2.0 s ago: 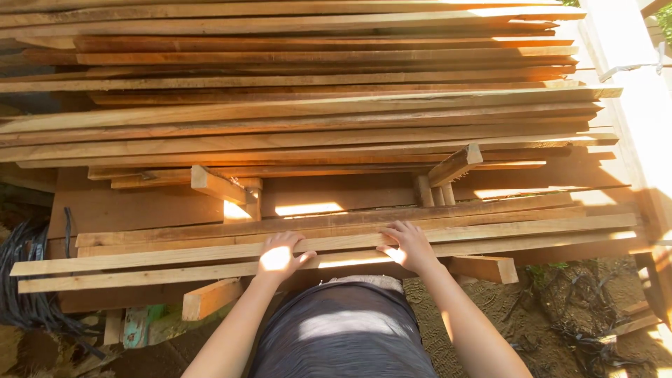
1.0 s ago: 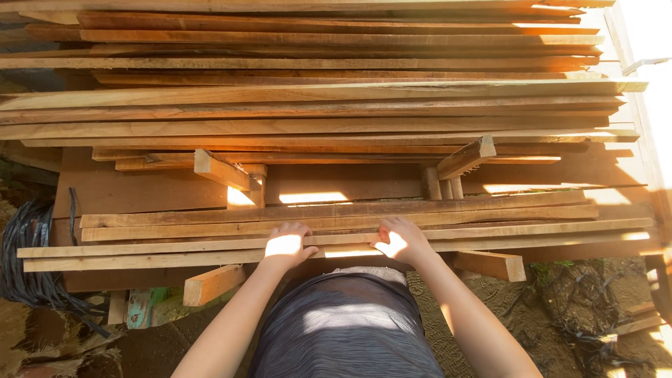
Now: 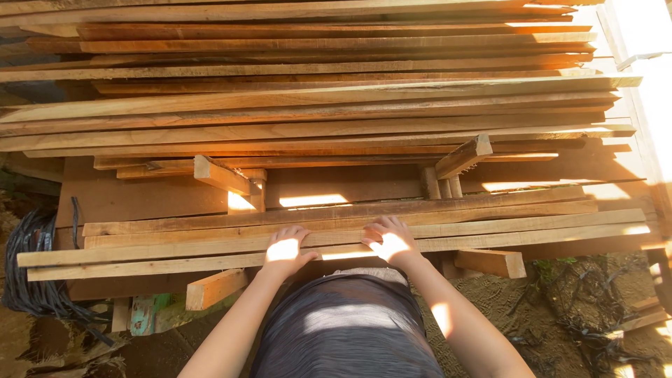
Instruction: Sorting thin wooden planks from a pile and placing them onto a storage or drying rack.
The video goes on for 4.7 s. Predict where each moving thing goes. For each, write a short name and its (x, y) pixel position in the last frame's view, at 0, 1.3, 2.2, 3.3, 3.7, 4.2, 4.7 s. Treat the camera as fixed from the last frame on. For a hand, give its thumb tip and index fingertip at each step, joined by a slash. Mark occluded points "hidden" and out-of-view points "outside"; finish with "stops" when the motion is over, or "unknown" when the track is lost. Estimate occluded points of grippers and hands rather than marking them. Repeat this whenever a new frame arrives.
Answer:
long pale bowed wooden plank: (328, 96) (328, 96) (328, 96) (328, 96) (326, 106) (328, 115) (323, 87)
left hand: (317, 258)/(308, 233) (316, 263)/(311, 233) (333, 263)/(332, 230) (307, 125)/(294, 98) (283, 129)/(278, 103) (280, 131)/(279, 106) (267, 90)/(273, 74)
right hand: (364, 243)/(366, 230) (360, 258)/(364, 228) (347, 229)/(355, 205) (346, 124)/(349, 107) (360, 119)/(366, 91) (371, 117)/(364, 95) (371, 84)/(366, 65)

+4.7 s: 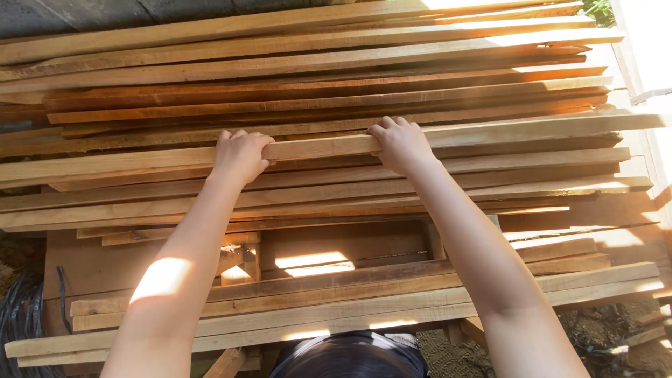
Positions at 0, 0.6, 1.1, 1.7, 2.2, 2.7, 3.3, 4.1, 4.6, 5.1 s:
long pale bowed wooden plank: (326, 147) (321, 106) stops
pinkish plank with dark grain: (334, 182) (334, 182) (319, 134) (323, 142) (328, 180) (347, 297) (338, 295) (341, 300) stops
left hand: (265, 165)/(271, 145) (284, 134)/(279, 129) (285, 152)/(269, 133) (278, 151)/(265, 144) (282, 170)/(248, 192) (342, 319)/(319, 296) (337, 317)/(328, 292) (333, 326)/(321, 300) stops
right hand: (380, 157)/(374, 134) (369, 141)/(371, 126) (369, 142)/(378, 116) (374, 150)/(388, 136) (374, 184)/(404, 179) (381, 320)/(380, 294) (367, 315)/(369, 292) stops

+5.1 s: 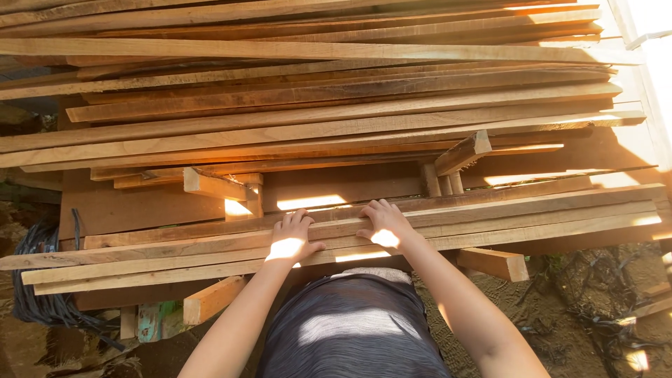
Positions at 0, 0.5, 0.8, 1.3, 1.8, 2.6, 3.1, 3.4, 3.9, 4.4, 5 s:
left hand: (323, 247)/(312, 225) (325, 247)/(313, 221) (324, 247)/(312, 225) (324, 248)/(312, 222) (324, 246)/(313, 214) (328, 248)/(313, 214) (328, 266)/(328, 221) (328, 265)/(328, 222) (329, 267)/(327, 221) (328, 263)/(327, 220) (302, 141)/(291, 123)
right hand: (359, 235)/(363, 218) (356, 233)/(358, 215) (350, 233)/(354, 218) (347, 236)/(354, 221) (347, 238)/(351, 222) (343, 235)/(346, 222) (337, 211)/(357, 213) (338, 210)/(358, 212) (336, 210)/(356, 213) (334, 208)/(356, 211) (347, 141)/(355, 123)

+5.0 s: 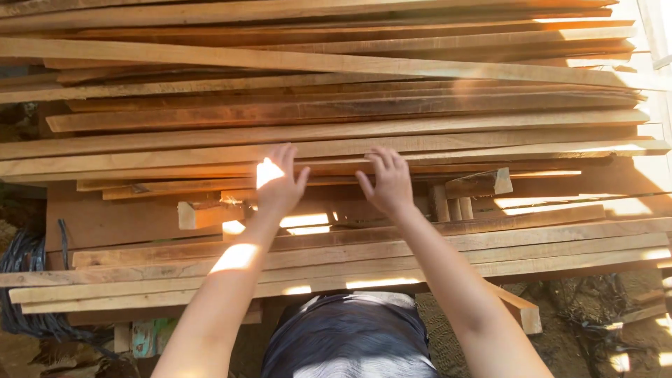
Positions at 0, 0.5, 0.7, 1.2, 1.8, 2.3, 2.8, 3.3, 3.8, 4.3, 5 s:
light tan wooden plank: (319, 132) (320, 141) (325, 143) (330, 143) (347, 224) (343, 236) (338, 239) (340, 242) stops
left hand: (307, 172)/(295, 152) (292, 169)/(270, 135) (290, 164)/(272, 140) (274, 161)/(270, 143) (302, 253)/(301, 231) (320, 256)/(318, 238) (322, 257)/(318, 240) (324, 261)/(319, 242) (334, 273)/(318, 242) (330, 275)/(316, 250) (330, 271)/(322, 250)
right hand: (356, 173)/(365, 156) (365, 162)/(382, 127) (371, 157)/(386, 132) (386, 155)/(390, 126) (405, 244)/(408, 221) (384, 249)/(386, 231) (381, 250)/(384, 232) (382, 252)/(383, 237) (363, 254)/(367, 239) (363, 259)/(372, 244) (360, 261)/(365, 243)

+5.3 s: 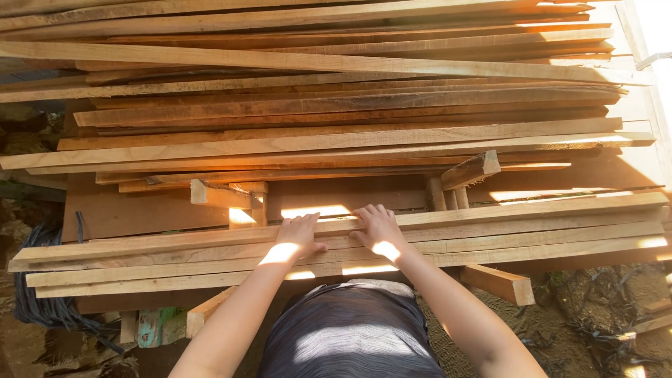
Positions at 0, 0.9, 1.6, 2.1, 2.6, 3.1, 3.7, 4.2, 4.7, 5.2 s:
yellowish wooden plank with wavy grain: (317, 142) (317, 142) (317, 142) (317, 142) (317, 142) (317, 142) (317, 142) (321, 153) (323, 161) (336, 265)
left hand: (327, 248)/(318, 216) (326, 248)/(316, 225) (329, 246)/(318, 218) (336, 263)/(317, 219) (340, 265)/(316, 218) (342, 249)/(314, 226) (293, 162)/(269, 131) (273, 168)/(271, 152) (274, 180)/(269, 156) (308, 278)/(305, 258)
right hand: (353, 236)/(355, 219) (356, 232)/(357, 223) (345, 231)/(349, 217) (341, 217)/(362, 224) (338, 216)/(366, 227) (338, 217)/(364, 227) (344, 152)/(351, 127) (355, 155)/(356, 143) (367, 174)/(372, 148) (380, 275)/(391, 259)

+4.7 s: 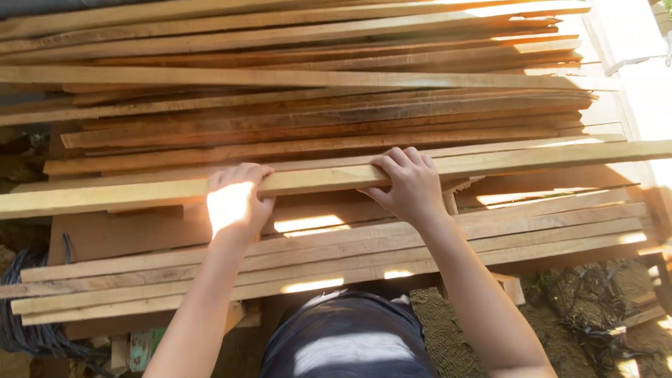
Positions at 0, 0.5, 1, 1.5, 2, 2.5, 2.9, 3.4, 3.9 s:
yellowish wooden plank with wavy grain: (326, 180) (339, 281) (339, 286) (337, 288) (337, 287) (341, 288) (341, 288) stops
left hand: (276, 199)/(270, 176) (311, 295)/(307, 274) (313, 297)/(310, 278) (316, 297)/(314, 280) (319, 298)/(314, 278) (323, 299)/(317, 279) (322, 297)/(319, 277) (320, 291)/(317, 281) (313, 285)/(314, 285)
right hand: (370, 192)/(374, 165) (383, 288)/(394, 272) (387, 291)/(390, 272) (386, 293)/(389, 274) (383, 290)/(385, 270) (376, 294)/(382, 275) (375, 296)/(380, 277) (321, 264)/(341, 244) (327, 256)/(341, 250)

